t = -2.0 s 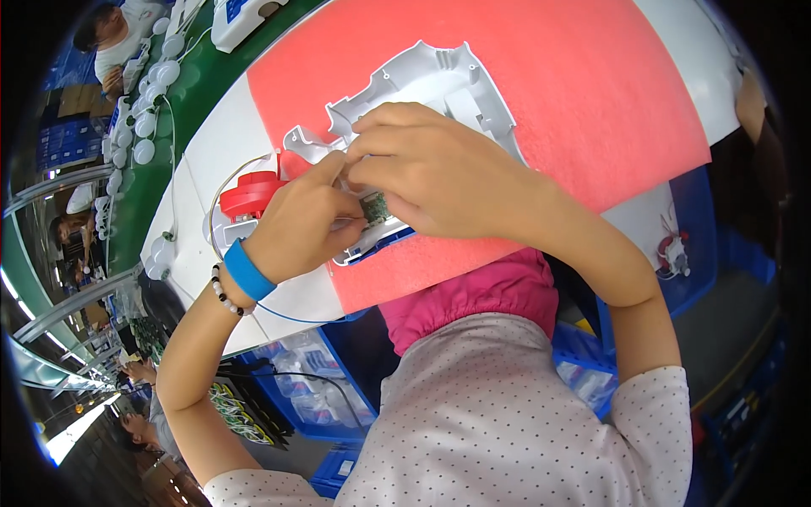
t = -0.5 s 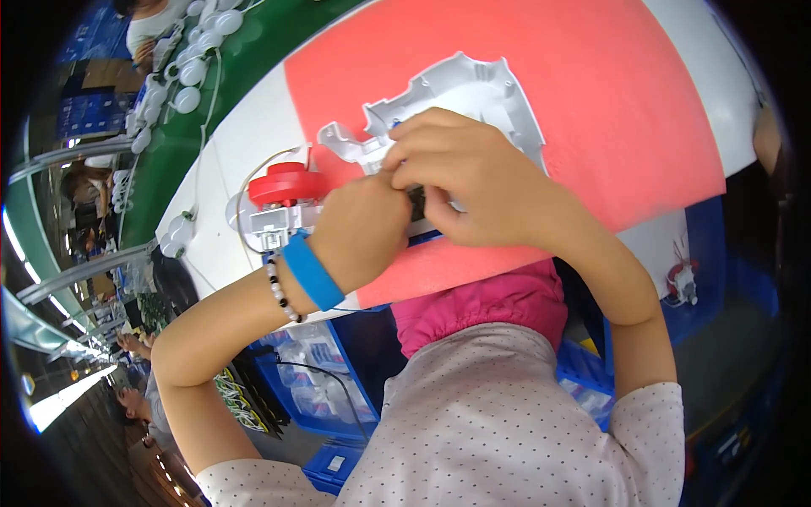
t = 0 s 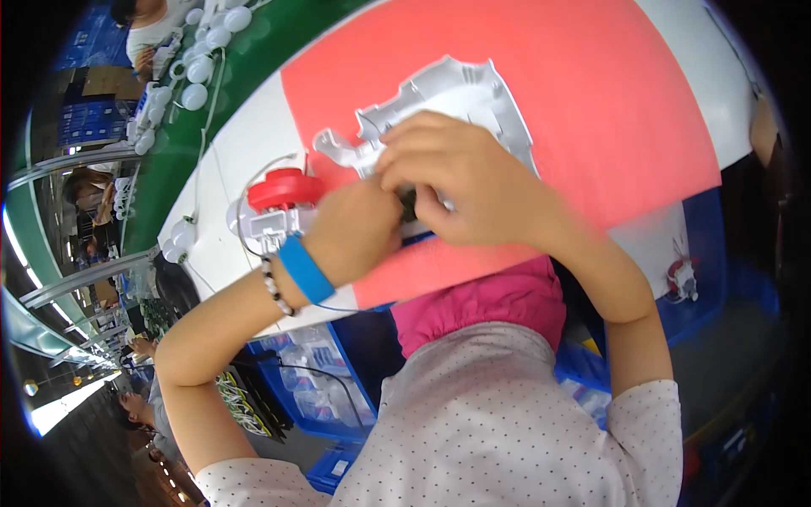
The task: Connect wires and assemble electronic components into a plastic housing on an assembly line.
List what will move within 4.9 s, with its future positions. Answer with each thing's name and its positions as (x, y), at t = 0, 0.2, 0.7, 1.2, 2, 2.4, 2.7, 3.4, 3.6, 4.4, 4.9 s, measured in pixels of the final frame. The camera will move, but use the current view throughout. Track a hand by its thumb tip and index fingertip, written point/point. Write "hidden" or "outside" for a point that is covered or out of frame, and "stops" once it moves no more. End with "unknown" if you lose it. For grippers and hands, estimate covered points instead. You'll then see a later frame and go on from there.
white and blue plastic housing with circuit board: (437, 133) (435, 144) (425, 128) (395, 183) stops
white and blue plastic housing with circuit board: hidden hidden hidden outside (559, 44) (512, 30) stops
white bulb with wire: hidden hidden hidden (161, 220) (161, 220) (161, 220) (161, 220) (161, 220) (167, 208) (187, 171) (179, 268)
white bulb with wire: hidden hidden hidden hidden hidden hidden hidden (280, 32) (281, 33) (217, 162) (192, 261)
left hand: (393, 225)/(387, 213) (378, 229)/(374, 224) (386, 229)/(384, 218) (369, 245)/(359, 229) outside outside (125, 470)/(118, 462) (221, 174)/(180, 163) (225, 157)/(185, 148) (211, 170)/(197, 140) (188, 238)/(162, 209)
right hand: (431, 182)/(405, 184) (432, 185)/(403, 186) (425, 195)/(395, 196) outside (620, 113)/(621, 78) outside outside outside (265, 38)/(285, 13) (221, 181)/(217, 149) (198, 197)/(207, 189)

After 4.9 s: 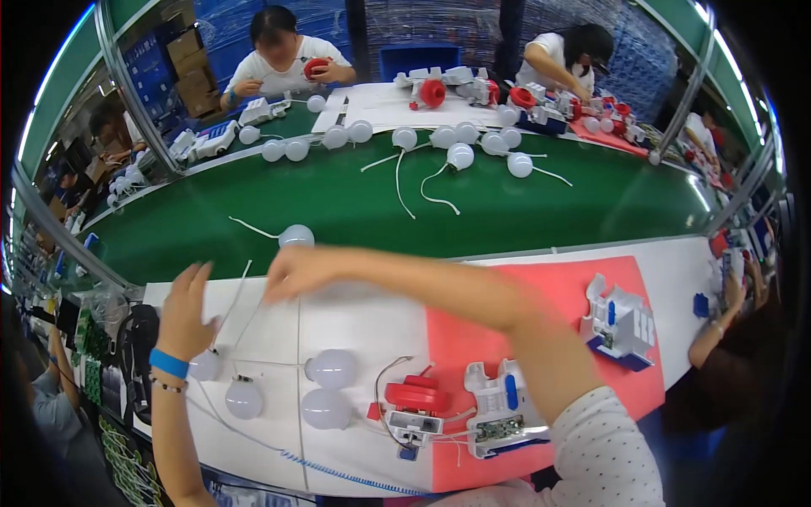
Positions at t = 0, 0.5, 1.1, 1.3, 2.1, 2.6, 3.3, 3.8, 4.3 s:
white bulb with wire: (203, 364) (180, 324) hidden hidden hidden hidden hidden hidden hidden
white bulb with wire: (332, 369) (293, 361) (271, 371) (271, 371) (271, 371) (271, 371) (271, 371) (271, 371) hidden
white bulb with wire: (297, 240) (297, 240) (297, 240) (297, 240) (297, 240) (297, 240) (297, 240) (350, 259) (318, 326)
white bulb with wire: (520, 164) (532, 160) (509, 182) (489, 205) (497, 223) stops
white bulb with wire: hidden hidden (543, 149) (543, 149) (543, 149) (514, 144) (463, 176) (341, 223) (325, 266)
white bulb with wire: hidden hidden hidden hidden (402, 164) (402, 164) (371, 187) (310, 288) hidden
white bulb with wire: hidden hidden hidden hidden (342, 169) (342, 169) (342, 169) (317, 228) hidden
left hand: (224, 335)/(215, 280) (303, 371)/(299, 366) (325, 436)/(317, 406) (315, 431)/(302, 393) (363, 210)/(340, 183) (373, 151)/(351, 127) (369, 210)/(360, 188) (326, 293)/(329, 266) (236, 230)/(229, 217)
right hand: (276, 308)/(281, 303) (508, 173)/(521, 153) (495, 191)/(499, 173) (467, 226)/(459, 205) (532, 118)/(545, 123) (487, 139)/(494, 137) (454, 171)/(459, 169) (328, 209)/(323, 222) (347, 185)/(345, 170)

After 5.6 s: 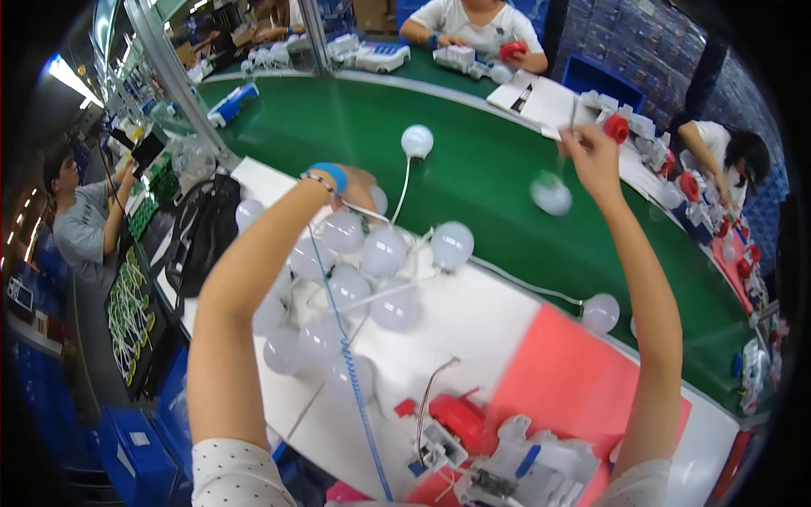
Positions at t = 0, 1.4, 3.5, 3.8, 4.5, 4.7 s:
white bulb with wire: hidden (673, 351) (628, 334) (361, 363) hidden hidden
white bulb with wire: (601, 312) (601, 312) (638, 261) (444, 215) hidden hidden
white bulb with wire: (417, 141) (447, 150) (295, 93) (213, 218) hidden hidden
white bulb with wire: (451, 243) (451, 243) (289, 182) (205, 265) hidden hidden
left hand: (374, 223)/(362, 210) (419, 193)/(414, 183) (262, 123)/(281, 139) (203, 228)/(204, 231) (247, 289)/(227, 258) (256, 305)/(238, 270)
right hand: (565, 138)/(565, 134) (671, 328)/(691, 325) (646, 232)/(648, 230) (464, 224)/(468, 221) (366, 332)/(366, 298) (376, 326)/(373, 276)

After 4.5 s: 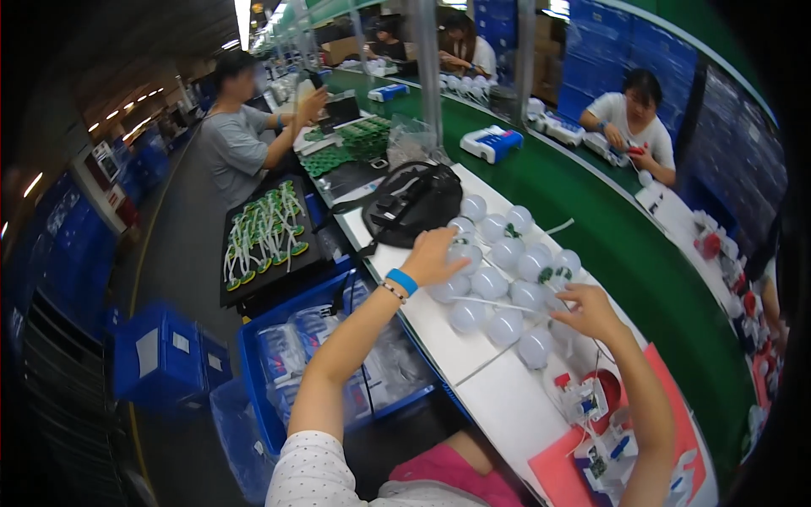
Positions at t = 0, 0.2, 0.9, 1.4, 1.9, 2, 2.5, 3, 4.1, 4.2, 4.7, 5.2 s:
white and blue plastic housing with circuit board: (615, 466) (615, 466) (615, 466) (615, 466) (615, 466) (615, 466) (614, 462) (617, 459) (618, 461) (619, 462) (637, 464) (637, 464)
left hand: (464, 261)/(457, 231) (477, 274)/(470, 243) (445, 374)/(451, 357) (495, 409)/(508, 398) (620, 440)/(635, 440) (614, 441)/(625, 440) (582, 448)/(588, 446) (582, 379)/(583, 360) (652, 390)/(676, 324) (650, 411)/(659, 388) (610, 448)/(611, 445) (609, 457)/(616, 454)
right hand: (555, 321)/(558, 300) (566, 318)/(572, 286) unknown

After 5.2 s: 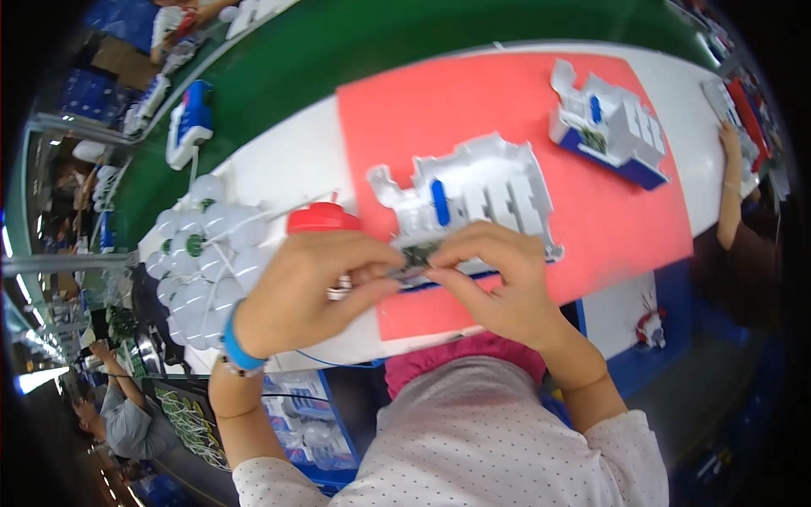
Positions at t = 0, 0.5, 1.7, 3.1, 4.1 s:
white and blue plastic housing with circuit board: (469, 207) (469, 207) (465, 218) (474, 221) (474, 223)
left hand: (392, 285)/(395, 269) (390, 276)/(394, 262) (389, 269)/(387, 268) (388, 289)/(387, 282) (393, 296)/(390, 289)
right hand: (437, 272)/(440, 260) (428, 273)/(425, 251) (445, 299)/(442, 288) (432, 323)/(419, 298) (432, 325)/(427, 304)

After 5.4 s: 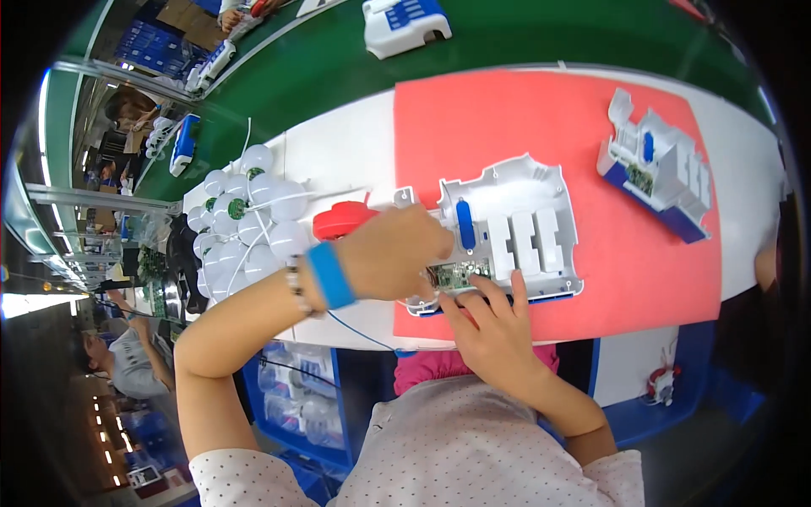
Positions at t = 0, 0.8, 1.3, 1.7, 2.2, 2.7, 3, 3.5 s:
red and white motor assembly with wires: (342, 223) (361, 263) (360, 197) (356, 191) (380, 200) (377, 198) (377, 183) (377, 183)
left hand: (428, 273)/(435, 249) (361, 291)/(315, 198) (304, 239)/(305, 197) (294, 278)/(297, 289) (362, 245)/(371, 245) (387, 227)/(393, 216) (423, 251)/(428, 244) (422, 260)/(420, 256)
right hand: (461, 324)/(450, 298) (390, 312)/(355, 228) (362, 207)/(382, 158) (360, 187)/(371, 167) (360, 170)/(375, 153) (387, 173)/(386, 134) (477, 231)/(475, 200) (490, 234)/(485, 219)

